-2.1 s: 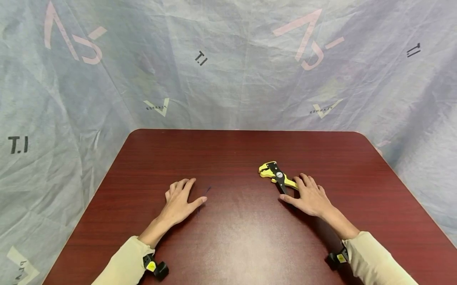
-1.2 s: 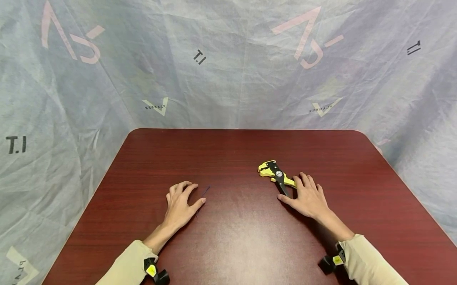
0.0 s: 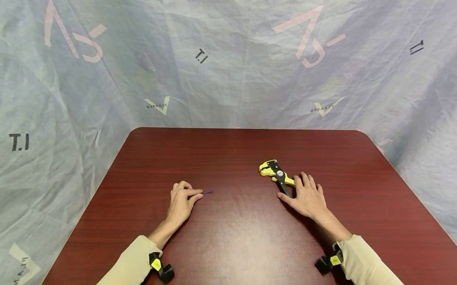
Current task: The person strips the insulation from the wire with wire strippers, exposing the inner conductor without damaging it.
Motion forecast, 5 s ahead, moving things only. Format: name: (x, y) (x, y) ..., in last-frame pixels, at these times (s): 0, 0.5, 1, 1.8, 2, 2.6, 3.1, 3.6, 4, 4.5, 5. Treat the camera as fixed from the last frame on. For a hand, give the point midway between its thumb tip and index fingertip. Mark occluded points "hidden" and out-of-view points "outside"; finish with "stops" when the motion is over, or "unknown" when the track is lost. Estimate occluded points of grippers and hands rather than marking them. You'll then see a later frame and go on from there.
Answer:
short blue wire: (204, 193) (203, 194) (203, 193) (203, 193) (202, 194) (200, 192) (197, 189) (198, 185) (199, 183) (206, 177) (207, 176)
yellow and black wire stripper: (280, 174) (280, 174) (280, 174) (280, 174) (282, 174) (283, 176) (284, 177) (283, 175) (281, 172) (277, 170) (272, 167)
left hand: (203, 195) (202, 194) (201, 195) (201, 195) (200, 195) (198, 192) (195, 188) (198, 186) (198, 185) (206, 180) (206, 180)
right hand: (288, 185) (288, 185) (286, 184) (286, 184) (286, 185) (283, 189) (284, 190) (286, 187) (279, 183) (271, 179) (267, 174)

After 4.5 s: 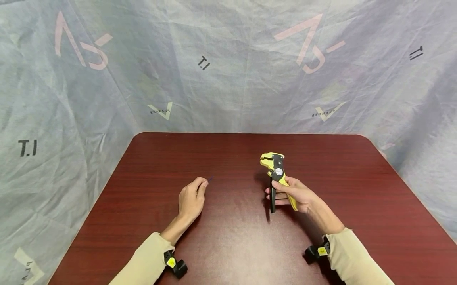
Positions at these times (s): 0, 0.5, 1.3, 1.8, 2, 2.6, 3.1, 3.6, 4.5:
short blue wire: (208, 181) (209, 180) (217, 175) (216, 172) (215, 170) (221, 171) (223, 172) (227, 173) (229, 174)
yellow and black wire stripper: (278, 174) (273, 171) (266, 172) (264, 173) (260, 177) (257, 182) (255, 184) (251, 187) (252, 188)
left hand: (208, 184) (208, 184) (216, 178) (214, 174) (213, 173) (219, 173) (222, 175) (226, 175) (228, 178)
right hand: (272, 183) (269, 178) (258, 185) (255, 189) (253, 193) (250, 202) (249, 204) (246, 209) (247, 212)

